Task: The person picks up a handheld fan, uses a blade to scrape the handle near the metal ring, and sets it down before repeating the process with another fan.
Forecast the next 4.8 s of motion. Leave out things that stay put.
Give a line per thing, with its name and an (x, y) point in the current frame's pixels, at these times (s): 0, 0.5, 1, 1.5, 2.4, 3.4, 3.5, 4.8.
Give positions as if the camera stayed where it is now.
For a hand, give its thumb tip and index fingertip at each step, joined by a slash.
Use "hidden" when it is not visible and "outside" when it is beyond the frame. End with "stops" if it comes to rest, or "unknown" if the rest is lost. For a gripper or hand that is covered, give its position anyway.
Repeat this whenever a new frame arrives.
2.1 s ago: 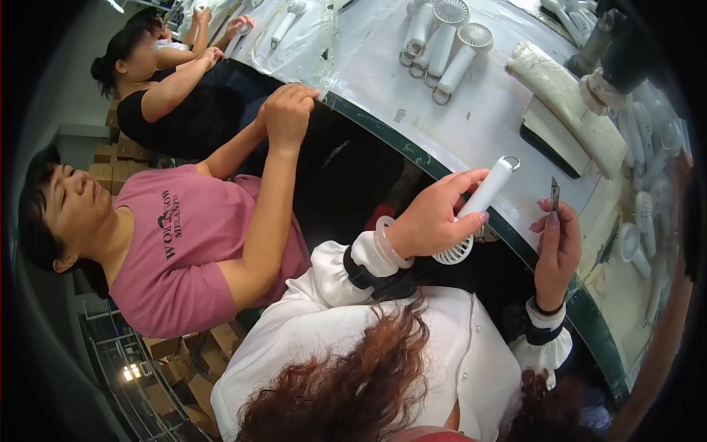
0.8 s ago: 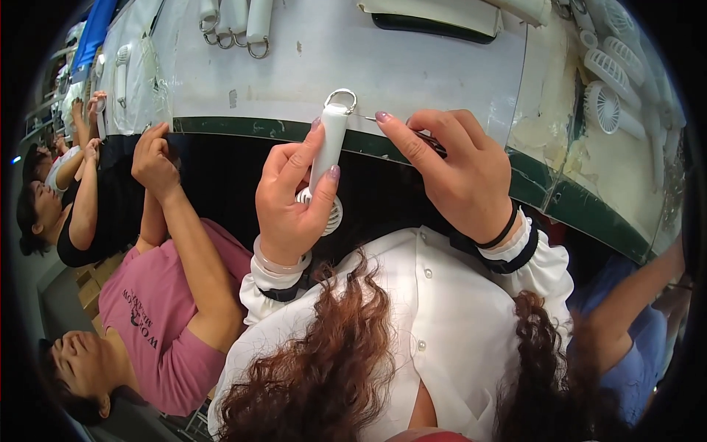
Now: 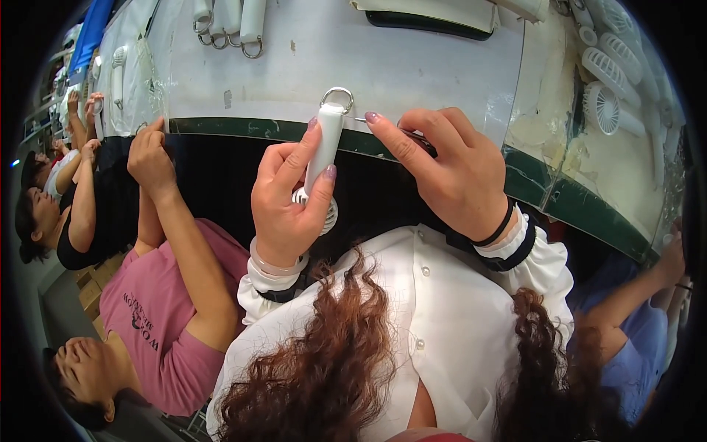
white handheld fan with metal ring: (321, 167) (322, 166) (321, 166) (320, 165) (326, 174) (340, 31) (352, 27) (350, 49)
slim metal craft blade: (404, 131) (405, 132) (405, 131) (405, 130) (395, 95) (442, 24) (467, 26) (503, 55)
left hand: (328, 173)/(318, 127) (327, 172)/(321, 126) (329, 172)/(322, 125) (326, 170)/(321, 124) (329, 176)/(320, 127) (361, 29)/(338, 6) (366, 15)/outside (389, 79)/(368, 39)
right hand: (419, 149)/(377, 118) (419, 151)/(378, 119) (421, 149)/(379, 118) (419, 149)/(380, 120) (423, 121)/(407, 79) (427, 53)/(424, 29) (465, 53)/(461, 27) (496, 83)/(487, 60)

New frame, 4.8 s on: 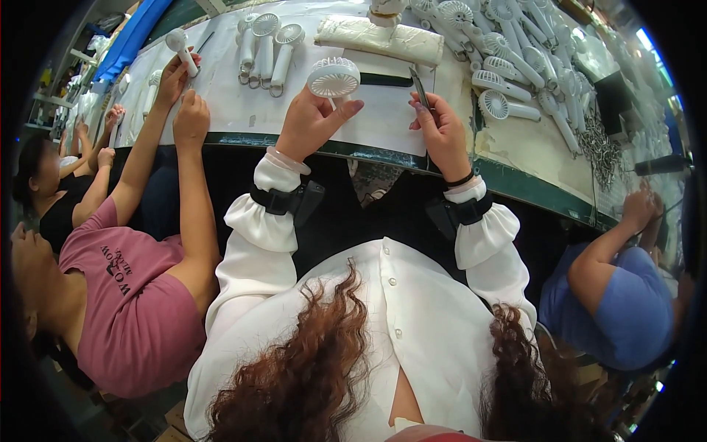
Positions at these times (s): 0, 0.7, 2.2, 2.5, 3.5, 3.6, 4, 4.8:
white handheld fan with metal ring: (336, 91) (339, 72) (351, 91) (352, 93) (340, 68) (341, 70) (339, 85) (346, 82)
left hand: (356, 104)/(345, 89) (356, 87)/(342, 87) (373, 107)/(358, 90) (373, 109)/(360, 92) (361, 86)/(344, 83) (358, 86)/(344, 84) (364, 102)/(348, 94) (363, 95)/(347, 90)

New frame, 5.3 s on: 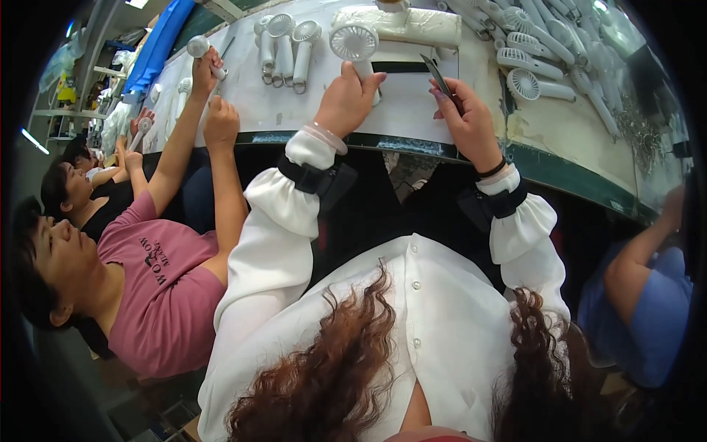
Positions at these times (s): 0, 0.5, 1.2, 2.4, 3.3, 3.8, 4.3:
white handheld fan with metal ring: (361, 63) (358, 71) (354, 75) (358, 68) (362, 76) (365, 84) (377, 137)
left hand: (379, 74)/(358, 74) (379, 83)/(365, 83) (380, 88)/(365, 91) (381, 84)/(365, 83) (388, 95)/(367, 89) (391, 113)/(358, 85) (396, 129)/(383, 112)

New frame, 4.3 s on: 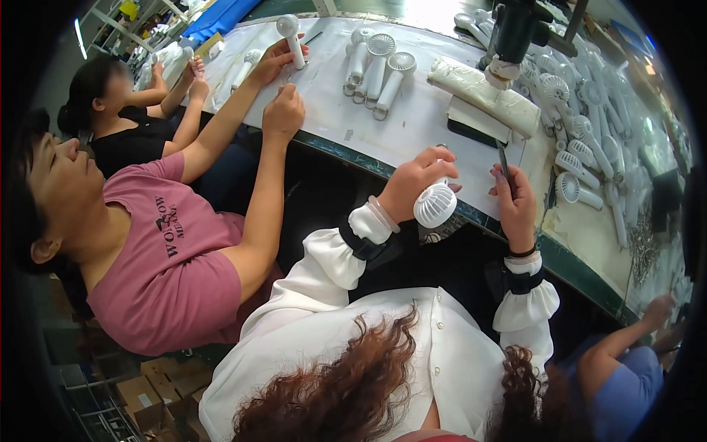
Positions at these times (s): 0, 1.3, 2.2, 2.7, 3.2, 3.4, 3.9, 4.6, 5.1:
white handheld fan with metal ring: (437, 192) (436, 166) (465, 215) (391, 166) (384, 169) (386, 169) (395, 181) (434, 197) (431, 196)
slim metal craft blade: (504, 164) (499, 163) (505, 155) (469, 134) (417, 132) (442, 118) (437, 145) (483, 171) (493, 181)
left hand: (456, 191)/(452, 173) (461, 174)/(467, 161) (462, 194)/(478, 175) (388, 145)/(403, 125) (388, 166)/(390, 135) (388, 167)/(392, 137) (403, 172)/(414, 145) (445, 179)/(456, 167) (444, 176)/(453, 168)
right hand: (500, 176)/(497, 166) (492, 168)/(486, 160) (498, 155)/(491, 153) (455, 140)/(446, 134) (415, 131)/(403, 112) (419, 130)/(410, 111) (429, 144)/(420, 127) (474, 165)/(466, 155) (486, 180)/(482, 168)

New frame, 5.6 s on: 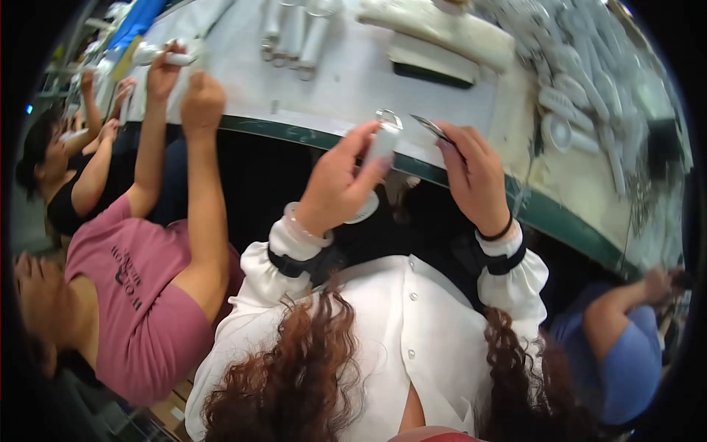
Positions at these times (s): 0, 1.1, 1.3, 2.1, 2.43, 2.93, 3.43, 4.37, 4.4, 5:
white handheld fan with metal ring: (373, 164) (379, 168) (376, 178) (371, 173) (371, 170) (369, 171) (370, 171) (371, 170) (371, 170) (374, 178)
slim metal craft blade: (435, 131) (410, 105) (414, 101) (430, 116) (443, 149) (441, 155) (441, 155) (436, 154) (436, 153) (435, 127)
left hand: (388, 162)/(385, 131) (398, 174)/(384, 133) (397, 176)/(381, 135) (385, 169)/(379, 129) (383, 170)/(380, 129) (382, 171)/(381, 132) (383, 170)/(381, 132) (382, 167)/(383, 131) (381, 167)/(382, 131) (386, 178)/(386, 134)
right hand: (455, 147)/(447, 126) (403, 121)/(400, 108) (403, 124)/(399, 114) (443, 134)/(434, 107) (446, 162)/(423, 130) (442, 167)/(421, 135) (442, 167)/(421, 135) (440, 170)/(418, 137) (440, 170)/(418, 137) (441, 142)/(441, 113)

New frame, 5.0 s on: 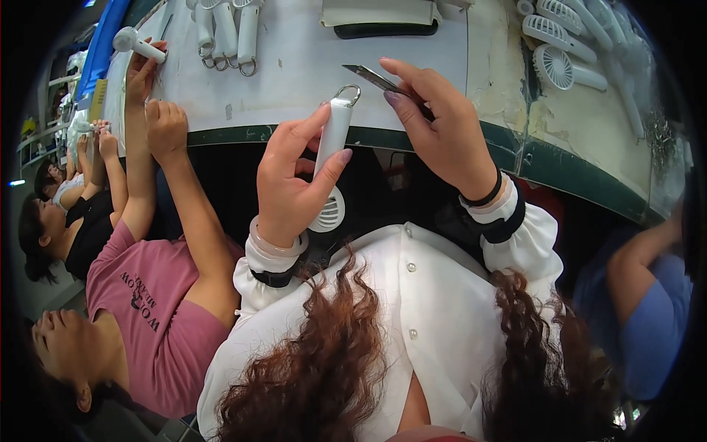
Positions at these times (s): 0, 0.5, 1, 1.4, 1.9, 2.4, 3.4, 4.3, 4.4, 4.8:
white handheld fan with metal ring: (330, 159) (336, 170) (316, 173) (267, 114) (324, 40) (329, 47) (333, 54) (273, 30) (200, 42) (176, 50)
slim metal craft blade: (383, 84) (381, 84) (391, 69) (390, 62) (407, 41) (456, 55) (449, 58) (463, 68) (461, 69) (458, 76)
left hand: (345, 156)/(330, 108) (352, 170)/(338, 117) (268, 141)/(329, 113) (238, 136)/(278, 76) (352, 60)/(340, 47) (353, 65)/(347, 49) (369, 82)/(343, 58) (304, 53)/(296, 51) (230, 44)/(233, 46) (176, 57)/(181, 53)
right hand: (396, 100)/(385, 67) (375, 103)/(357, 92) (382, 94)/(369, 98) (380, 80)/(368, 92) (398, 60)/(398, 64) (439, 71)/(429, 69) (435, 74)/(427, 71) (447, 78)/(438, 80) (445, 80)/(436, 82) (443, 83)/(438, 87)

